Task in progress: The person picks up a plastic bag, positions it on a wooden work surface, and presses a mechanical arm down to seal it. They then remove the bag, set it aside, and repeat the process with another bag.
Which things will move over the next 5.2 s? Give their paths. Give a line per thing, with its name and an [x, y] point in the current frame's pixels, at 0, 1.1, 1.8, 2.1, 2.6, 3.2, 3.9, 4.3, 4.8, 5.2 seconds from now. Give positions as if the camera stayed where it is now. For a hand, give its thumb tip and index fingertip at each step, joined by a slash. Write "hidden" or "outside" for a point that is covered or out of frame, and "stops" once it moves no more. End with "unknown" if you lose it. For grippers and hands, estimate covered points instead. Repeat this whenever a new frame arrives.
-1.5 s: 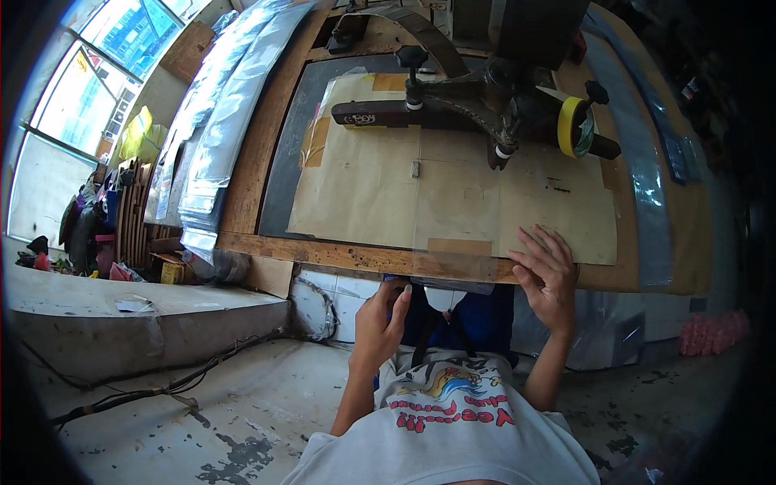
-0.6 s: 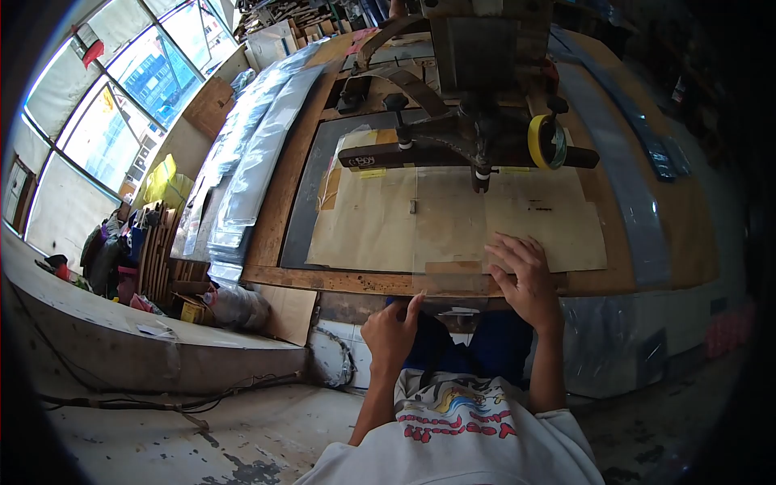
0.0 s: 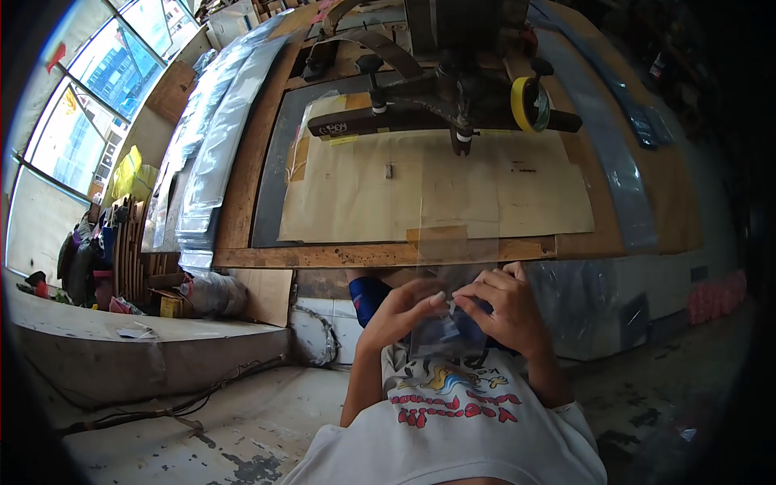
long clear plastic bag: [456, 242] [444, 376] [473, 308] [712, 296] [730, 124] [644, 157] [687, 53] outside [632, 126] [637, 148]
left hand: [438, 296]/[442, 285] [397, 368]/[378, 355] [435, 308]/[453, 311] [664, 295]/[657, 293] unknown
right hand: [461, 297]/[464, 276] [462, 351]/[432, 324] [576, 259]/[529, 245] [506, 336]/[511, 287] [679, 178]/[672, 175] [656, 205]/[655, 203] unknown

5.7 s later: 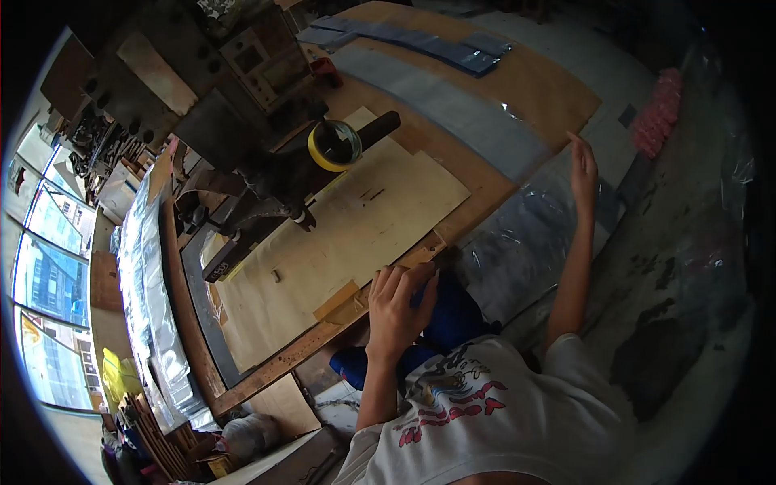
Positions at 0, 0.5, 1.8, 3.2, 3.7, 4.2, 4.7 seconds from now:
long clear plastic bag: [152, 285] [152, 285] [152, 285] [157, 300] [154, 301] [241, 335] [246, 334]
left hand: [430, 278]/[428, 267] [379, 304]/[373, 294] [526, 176]/[463, 139] [176, 373]/[173, 379] [131, 387]/[128, 378] [339, 394]/[338, 397] [271, 406]/[300, 381]
right hand: [574, 142]/[566, 132] [533, 153]/[522, 136] [519, 117]/[516, 113] [549, 177]/[532, 172] [539, 197]/[525, 199] [324, 357]/[319, 354] [368, 379]/[340, 386]

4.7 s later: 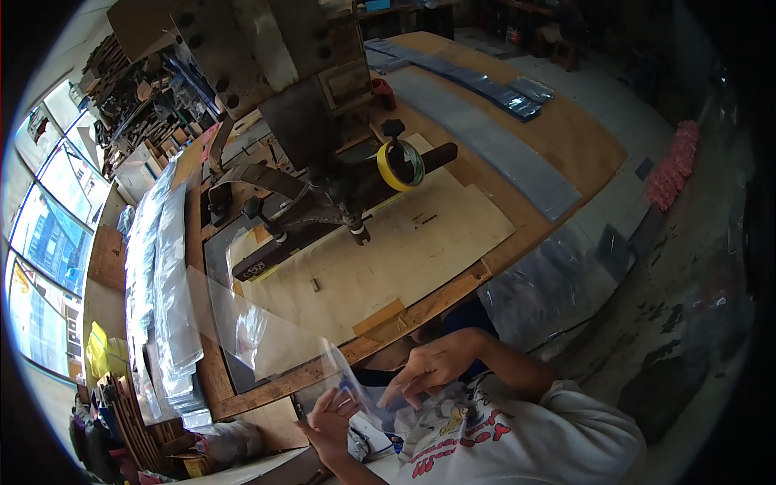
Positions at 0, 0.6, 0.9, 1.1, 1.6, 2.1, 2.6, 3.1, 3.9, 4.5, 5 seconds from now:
long clear plastic bag: [279, 339] [251, 334] [222, 322] [215, 321] [381, 285] [370, 285] [356, 279] [351, 273] [353, 277] [351, 268] [353, 269]
left hand: [291, 418]/[325, 395] [258, 374]/[194, 360] [209, 348]/[125, 340] [195, 353]/[123, 350] [361, 315]/[324, 284] [389, 326]/[360, 295] [357, 301]/[327, 267] [350, 298]/[322, 262] [345, 299]/[318, 263] [340, 289]/[310, 255] [339, 287]/[314, 257]
right hand: [410, 397]/[378, 402] [444, 354]/[431, 355] [425, 354]/[411, 354] [419, 347]/[405, 334] [425, 326]/[421, 302] [411, 295]/[406, 266] [368, 293]/[350, 274] [369, 291]/[350, 273] [360, 291]/[348, 278] [364, 293]/[349, 274] [359, 287]/[345, 269]

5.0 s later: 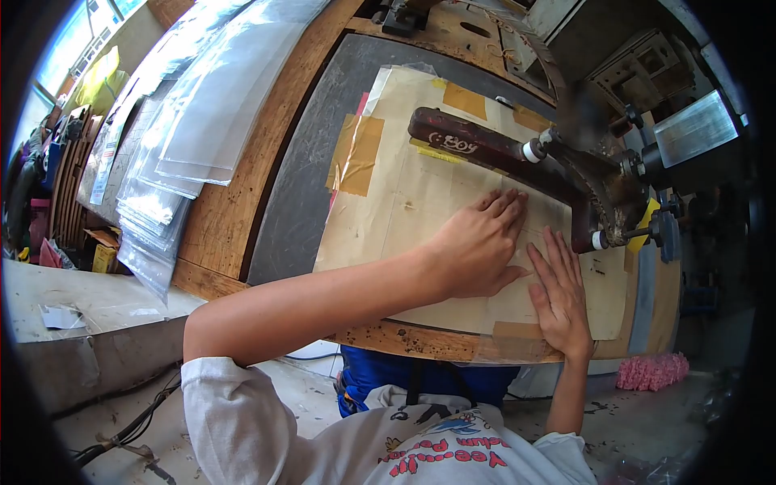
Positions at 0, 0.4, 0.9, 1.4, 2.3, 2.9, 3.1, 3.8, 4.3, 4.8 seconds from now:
long clear plastic bag: [524, 249] [527, 245] [526, 243] [528, 259] [530, 262] [531, 262] [531, 261] [529, 263] stops
left hand: [522, 268]/[519, 204] [519, 268]/[520, 205] [518, 276]/[518, 206] [513, 263]/[513, 223] [507, 266]/[497, 232] [506, 266]/[511, 212] [504, 268]/[511, 210] [502, 270]/[508, 211] [494, 282]/[495, 224] [512, 262]/[507, 226]
right hand: [532, 285]/[529, 247] [531, 296]/[531, 257] [526, 302]/[529, 259] [543, 304]/[542, 274] [524, 334]/[534, 290] [526, 335]/[533, 290] [526, 334]/[533, 290] [531, 324]/[541, 279] [531, 321]/[533, 288] [544, 323]/[543, 311]

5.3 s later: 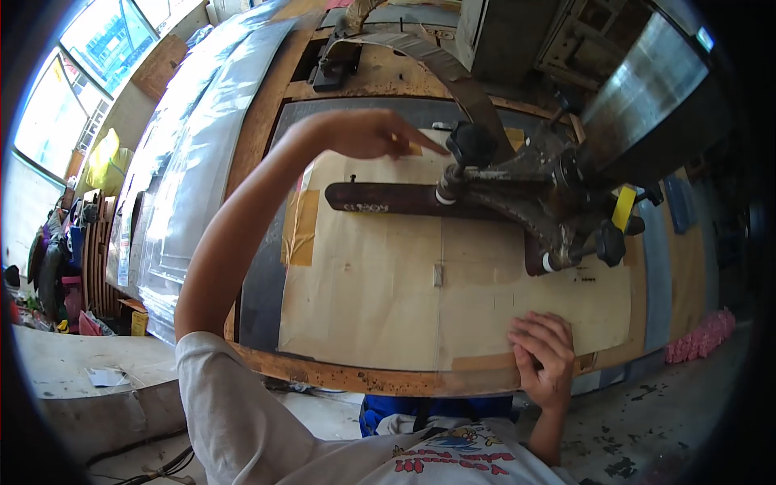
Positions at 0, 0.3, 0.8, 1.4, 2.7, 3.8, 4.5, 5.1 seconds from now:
long clear plastic bag: [479, 279] [479, 273] [484, 293] [484, 304] [486, 301] [492, 318] [481, 313] [487, 415]
left hand: [410, 152]/[418, 153] [413, 153]/[423, 149] [230, 105]/[251, 84] [408, 391]/[399, 375] [404, 340]/[396, 325] [398, 372]/[405, 359] [452, 394]/[452, 388] [455, 427]/[462, 418]
right hand: [517, 345]/[514, 337] [518, 341]/[515, 334] [526, 354]/[523, 345] [502, 375]/[508, 351] [511, 367]/[509, 353] [514, 383]/[513, 368] [484, 355]/[493, 309] [502, 400]/[503, 382]

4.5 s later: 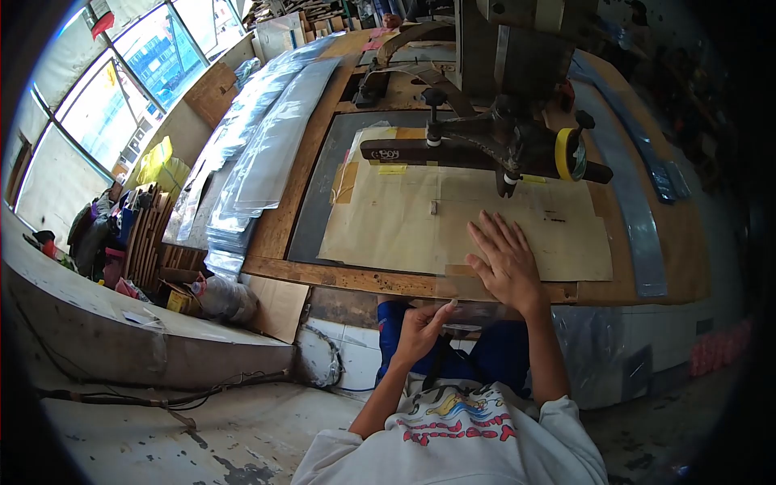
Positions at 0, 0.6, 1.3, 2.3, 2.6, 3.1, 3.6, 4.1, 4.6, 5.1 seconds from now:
long clear plastic bag: [467, 230] [480, 320] [474, 353] [712, 244] [716, 199] [714, 172] [715, 127] [635, 192] stops
left hand: [451, 308]/[453, 312] [455, 343]/[463, 341] [460, 336]/[461, 337] [730, 191]/[735, 183] [703, 130]/[684, 110] [592, 313]/[605, 293] [578, 302]/[590, 287] [578, 301]/[586, 291] stops
right hand: [471, 260]/[475, 225] [486, 289]/[485, 272] [513, 331]/[531, 324] [575, 335]/[578, 323] [678, 336]/[675, 332] unknown

